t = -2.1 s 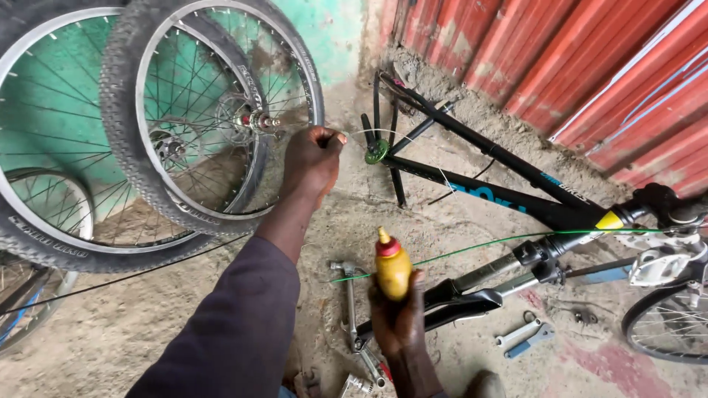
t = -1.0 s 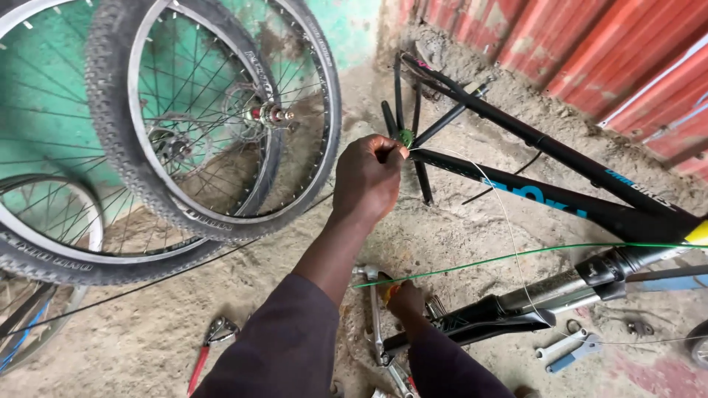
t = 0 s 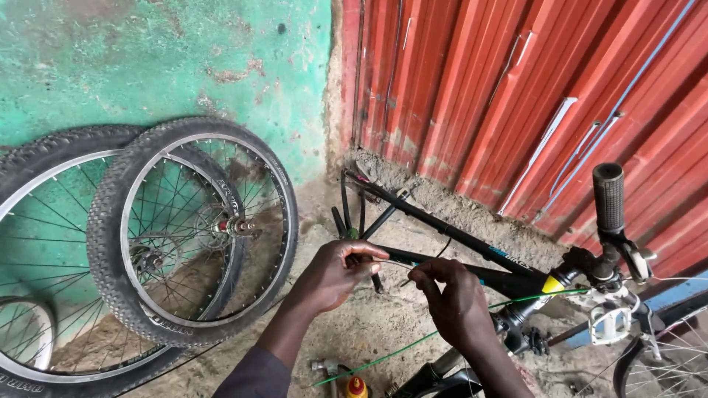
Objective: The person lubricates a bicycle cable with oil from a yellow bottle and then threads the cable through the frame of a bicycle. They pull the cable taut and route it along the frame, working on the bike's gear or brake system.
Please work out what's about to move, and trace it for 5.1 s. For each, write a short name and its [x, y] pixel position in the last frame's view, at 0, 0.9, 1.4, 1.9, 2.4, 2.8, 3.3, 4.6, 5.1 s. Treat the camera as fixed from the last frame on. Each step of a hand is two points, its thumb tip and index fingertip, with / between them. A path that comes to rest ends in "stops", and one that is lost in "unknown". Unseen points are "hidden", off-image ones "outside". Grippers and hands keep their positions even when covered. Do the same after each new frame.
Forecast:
thin silver inner cable: [396, 263] [406, 243] [393, 256] [408, 257] [395, 258] [391, 258] [397, 251] [345, 233] [359, 230]
black cable housing: [194, 357] [194, 357] [194, 357] [194, 357] [194, 357] [194, 357] [194, 357] [109, 392] outside
left hand: [378, 272]/[383, 261] [317, 254]/[315, 247] [356, 258]/[357, 255] [386, 262]/[390, 254] [393, 267]/[386, 261] [350, 244]/[350, 243] [385, 254]/[379, 239] [191, 365]/[180, 360] [240, 358]/[236, 371]
right hand: [412, 273]/[417, 281] [493, 256]/[489, 259] [428, 270]/[426, 258] [423, 269]/[420, 265] [410, 283]/[411, 265] [426, 268]/[429, 262] [409, 270]/[403, 261] [380, 266]/[376, 257] [388, 265]/[378, 260]

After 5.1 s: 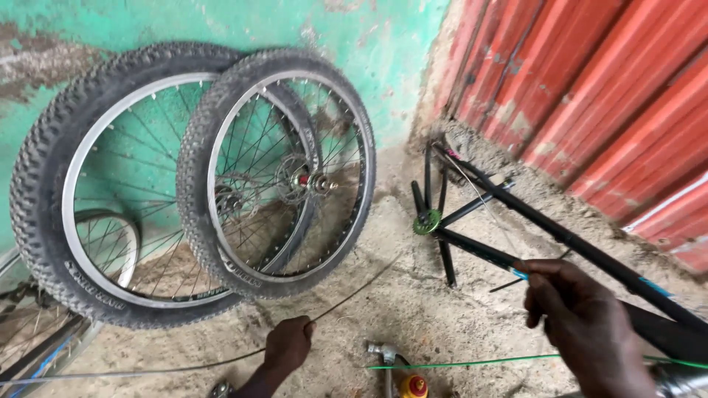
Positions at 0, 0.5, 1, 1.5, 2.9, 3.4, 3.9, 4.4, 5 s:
thin silver inner cable: [498, 227] [653, 191] [616, 183] [524, 246] [583, 250] [577, 253] [567, 275] [552, 277] [540, 261]
black cable housing: [249, 355] [423, 304] [536, 379] [388, 250] [323, 296] [324, 295] [323, 286] [325, 286] [311, 282]
left hand: [311, 325]/[306, 337] [381, 330]/[374, 345] [669, 252]/[657, 192] [484, 195]/[496, 244] [499, 222]/[493, 236] [504, 226]/[500, 242] [505, 266]/[507, 234] [522, 265]/[506, 249] [482, 247]/[480, 239]
right hand: [535, 280]/[518, 270] [584, 243]/[540, 241] [524, 272]/[513, 276] [588, 247]/[541, 267] [637, 275]/[633, 287] [631, 280]/[628, 290] [605, 299]/[599, 302] [582, 293]/[576, 292] [583, 296]/[581, 286]

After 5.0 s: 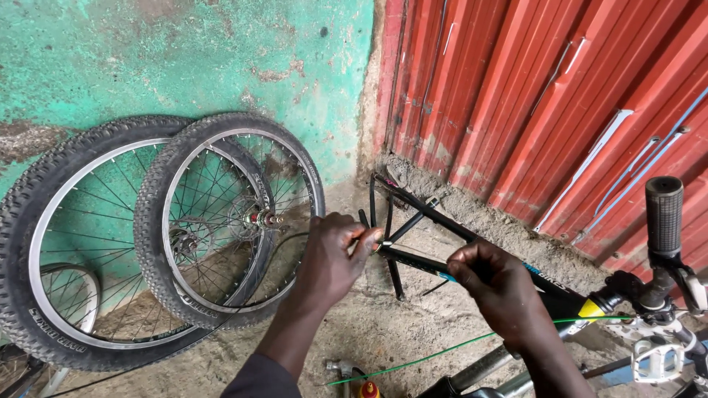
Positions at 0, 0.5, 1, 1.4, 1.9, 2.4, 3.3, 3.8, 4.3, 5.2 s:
thin silver inner cable: [418, 253] [426, 265] [423, 274] [419, 267] [425, 263] [418, 272] [429, 267] [436, 280] [491, 288] [543, 299]
black cable housing: [252, 294] [256, 300] [258, 310] [258, 303] [260, 297] [261, 306] [269, 300] [273, 298] [303, 304] [381, 303]
left hand: [381, 248]/[377, 242] [394, 263]/[385, 264] [407, 271]/[396, 267] [401, 264]/[389, 264] [393, 259]/[385, 259] [407, 269]/[396, 270] [406, 261]/[391, 268] [430, 271]/[412, 288] [480, 278]/[458, 291] [523, 294]/[510, 307]
right hand: [446, 275]/[448, 268] [450, 281]/[450, 281] [439, 287]/[439, 281] [440, 282]/[439, 280] [455, 277]/[455, 281] [433, 281]/[435, 286] [456, 274]/[451, 285] [454, 286]/[448, 287] [507, 301]/[504, 298] [570, 306]/[561, 301]

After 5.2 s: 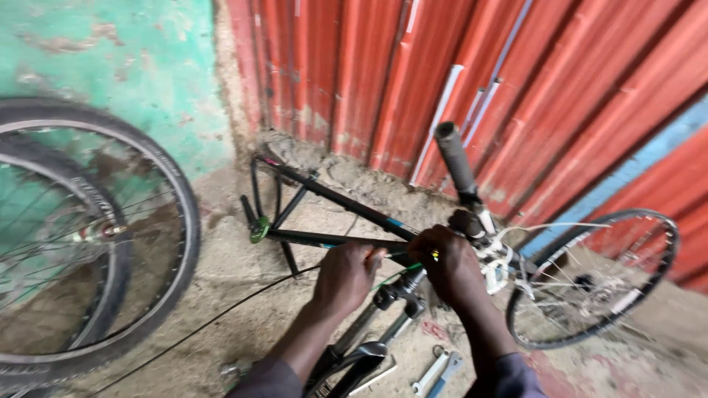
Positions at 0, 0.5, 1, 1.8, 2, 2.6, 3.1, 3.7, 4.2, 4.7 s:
thin silver inner cable: [397, 254] [400, 252] [404, 250] [419, 260] [418, 263] [460, 263] [493, 263] [464, 256] [461, 261] [473, 258]
black cable housing: [238, 303] [267, 298] [262, 303] [275, 310] [272, 315] [320, 282] outside [333, 324] [319, 319] [322, 311]
left hand: [381, 253]/[373, 269] [380, 257]/[379, 268] [382, 253]/[382, 264] [406, 266]/[407, 277] [406, 265]/[404, 274] [296, 303]/[295, 301] [393, 297]/[397, 292] [428, 269]/[436, 269] [436, 268]/[414, 248] [441, 266]/[440, 276]
right hand: [419, 255]/[412, 252] [416, 253]/[412, 251] [420, 247]/[419, 248] [423, 236]/[417, 251] [412, 260]/[415, 262] [430, 257]/[422, 251] [436, 284]/[431, 274] [480, 262]/[479, 257] [465, 258]/[462, 256] [473, 262]/[473, 260]

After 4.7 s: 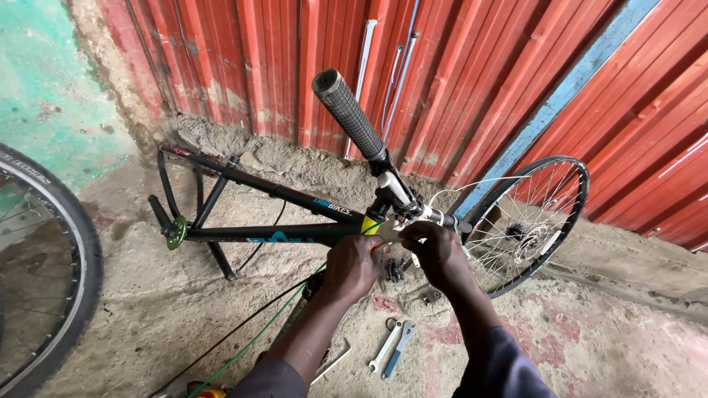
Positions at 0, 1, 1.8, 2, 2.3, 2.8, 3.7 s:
black cable housing: [246, 321] [270, 252] [172, 279] [195, 236] [182, 287] [190, 299] [126, 274]
left hand: [372, 249]/[373, 259] [221, 297]/[212, 293] [138, 315]/[146, 305] [76, 311]/[73, 319] [122, 303]/[117, 317] [166, 309]/[169, 304] outside
right hand: [398, 243]/[399, 239] [406, 233]/[398, 230] [237, 245]/[262, 226] [329, 203]/[350, 205] [248, 273]/[278, 267] [204, 284]/[216, 292] [275, 257]/[274, 272]

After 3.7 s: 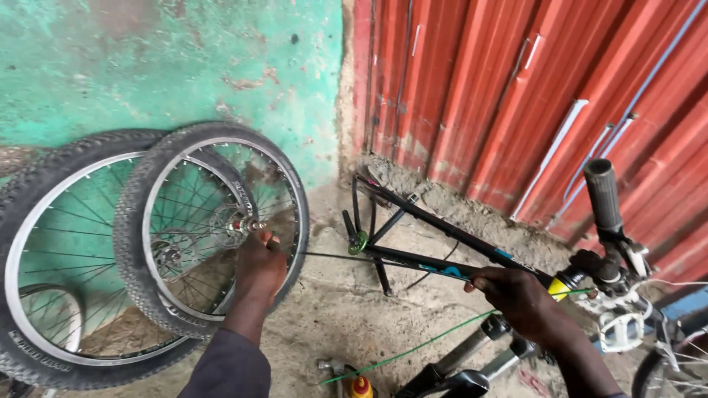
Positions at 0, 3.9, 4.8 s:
thin silver inner cable: hidden [574, 316] [590, 338]
black cable housing: [371, 260] [379, 341] [472, 350]
left hand: [273, 245]/[269, 238] [245, 217]/[251, 213] [316, 226]/[333, 238]
right hand: [478, 283]/[470, 295] [418, 319]/[408, 320] [332, 309]/[323, 308]

